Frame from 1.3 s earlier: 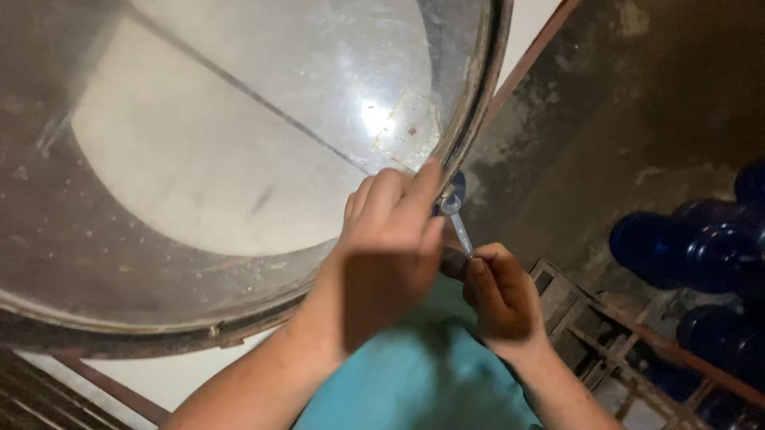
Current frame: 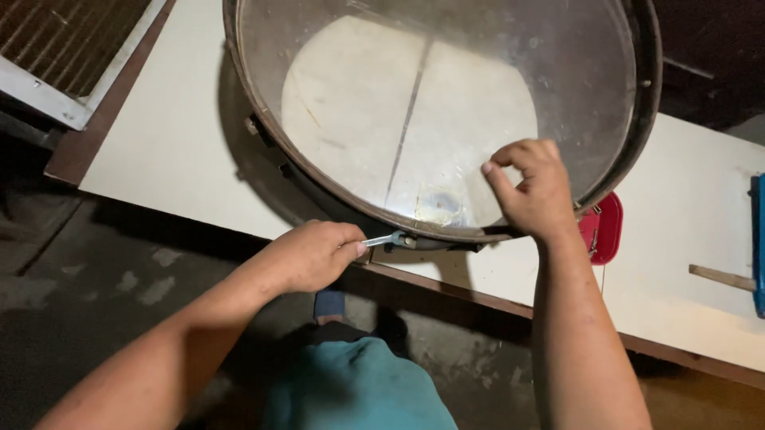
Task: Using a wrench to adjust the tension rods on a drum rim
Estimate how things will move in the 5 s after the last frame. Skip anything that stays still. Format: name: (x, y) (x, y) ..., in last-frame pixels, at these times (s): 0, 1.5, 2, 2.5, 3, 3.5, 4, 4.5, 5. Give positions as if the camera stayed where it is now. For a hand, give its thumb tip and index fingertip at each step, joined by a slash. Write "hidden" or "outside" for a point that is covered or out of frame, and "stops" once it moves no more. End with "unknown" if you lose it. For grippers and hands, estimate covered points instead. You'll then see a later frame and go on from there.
silver wrench: (368, 242) (389, 264) (459, 249) (371, 276) (364, 256) (366, 258) (388, 269) (458, 259) (432, 275)
left hand: (362, 246)/(366, 248) (400, 266)/(404, 292) (457, 241)/(479, 241) (369, 282)/(367, 284) (359, 257)/(366, 256) (364, 256)/(373, 253) (384, 275)/(394, 276) (460, 252)/(466, 250) (438, 271)/(445, 270)
right hand: (486, 167)/(494, 168) (477, 178)/(485, 184) (480, 177)/(489, 182) (477, 182)/(485, 186) stops

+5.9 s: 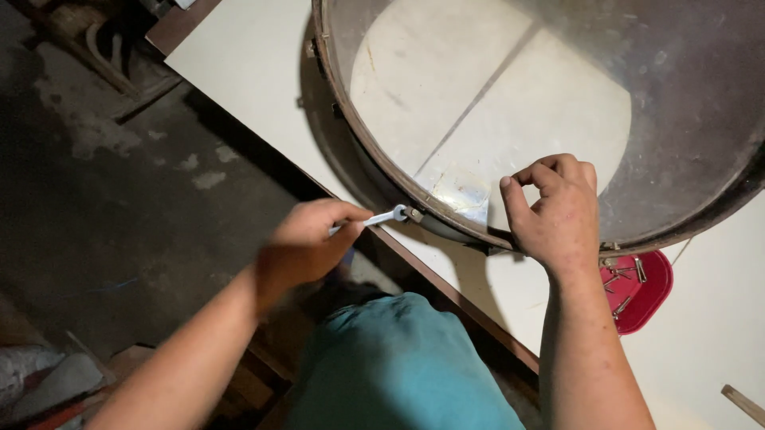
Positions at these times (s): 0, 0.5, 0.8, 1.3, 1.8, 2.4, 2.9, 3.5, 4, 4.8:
silver wrench: (363, 222) (372, 211) (390, 236) (467, 248) (367, 222) (372, 203) (379, 205) (427, 262) (431, 281) (383, 229)
left hand: (363, 222)/(372, 217) (369, 210)/(385, 208) (389, 242)/(394, 227) (467, 237)/(466, 245) (372, 223)/(386, 213) (375, 206)/(393, 204) (386, 207)/(395, 208) (434, 250)/(434, 266) (438, 266)/(437, 277) (376, 237)/(393, 236)

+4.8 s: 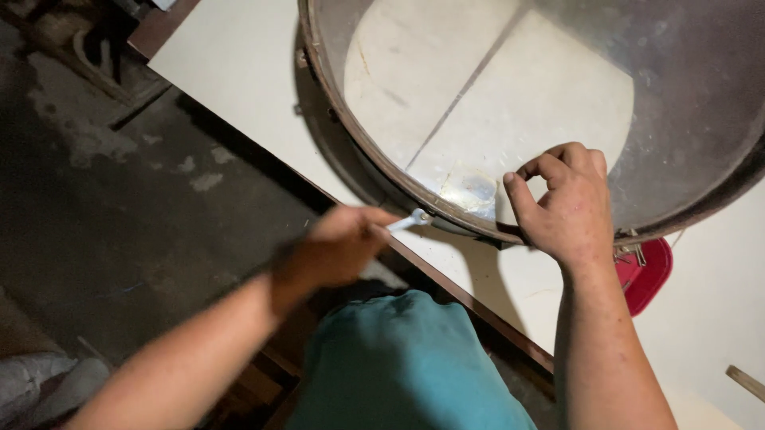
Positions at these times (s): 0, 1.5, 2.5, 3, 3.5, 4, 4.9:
silver wrench: (388, 228) (384, 227) (398, 251) (379, 226) (385, 219) (466, 251) (384, 224)
left hand: (382, 237)/(399, 235) (380, 229)/(396, 222) (391, 260)/(402, 251) (381, 226)/(395, 216) (389, 221)/(401, 215) (465, 243)/(465, 242) (386, 226)/(401, 214)

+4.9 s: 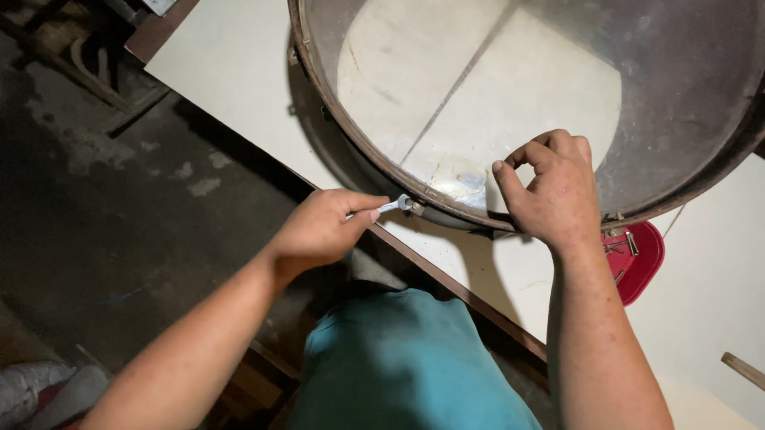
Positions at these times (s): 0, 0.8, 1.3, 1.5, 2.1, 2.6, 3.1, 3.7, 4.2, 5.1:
silver wrench: (373, 210) (409, 241) (412, 257) (372, 220) (374, 204) (407, 236) (444, 283) (420, 275) (356, 242) (421, 245)
metal drum tension rod: (415, 207) (414, 210) (414, 207) (414, 207) (415, 206) (413, 205) (403, 206) (403, 206) (403, 206) (395, 203)
left hand: (375, 212)/(390, 201) (417, 243)/(420, 255) (414, 253)/(416, 273) (372, 224)/(378, 211) (375, 203)/(386, 201) (414, 230)/(408, 239) (459, 285)/(454, 286) (377, 222)/(408, 209) (372, 178)/(417, 176) (363, 171)/(424, 181)
right hand: (500, 166)/(509, 170) (497, 168)/(511, 171) (500, 167)/(511, 174) (500, 165)/(508, 172) (500, 163)/(508, 170) (497, 166)/(508, 170) (521, 186)/(535, 175) (416, 293)/(397, 298) (340, 255)/(318, 258) (432, 260)/(427, 266)

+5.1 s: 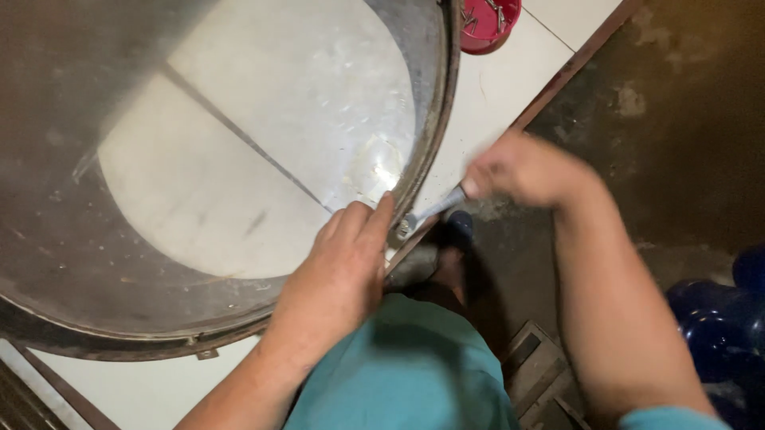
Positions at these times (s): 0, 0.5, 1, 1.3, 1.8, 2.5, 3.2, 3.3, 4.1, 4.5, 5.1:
silver wrench: (448, 201) (446, 266) (421, 270) (434, 258) (466, 188) (426, 267) (434, 186) (459, 196) (417, 273) (394, 281) (454, 203)
left hand: (371, 266)/(391, 194) (377, 263)/(389, 197) (378, 263)/(389, 202) (375, 263)/(389, 200) (380, 257)/(391, 201) (377, 273)/(388, 204) (381, 254)/(389, 201) (379, 255)/(386, 200) (374, 260)/(387, 203) (371, 263)/(385, 200) (387, 241)/(391, 198)
right hand: (468, 190)/(472, 196) (469, 282)/(469, 302) (432, 294)/(425, 310) (453, 277)/(439, 290) (491, 172)/(506, 187) (438, 288)/(432, 305) (445, 174)/(445, 169) (482, 213)/(470, 181) (424, 299)/(415, 311) (384, 294)/(382, 318) (467, 193)/(476, 205)

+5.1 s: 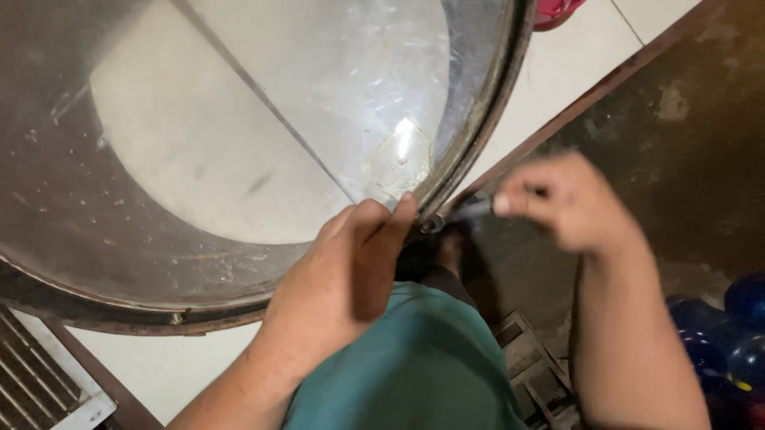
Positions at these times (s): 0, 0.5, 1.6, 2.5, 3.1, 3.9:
silver wrench: (480, 208) (470, 267) (470, 194) (426, 271) (482, 223) (449, 259)
metal drum tension rod: (430, 225) (418, 238) (426, 230) (425, 235) (430, 226) (423, 226)
left hand: (406, 253)/(417, 200) (368, 262)/(407, 204) (384, 261)/(415, 202) (388, 259)/(410, 201) (380, 251)/(405, 197) (373, 258)/(406, 200)
right hand: (498, 201)/(504, 213) (483, 286)/(477, 296) (484, 187)/(485, 182) (425, 297)/(414, 303) (491, 231)/(494, 237) (456, 276)/(444, 286)

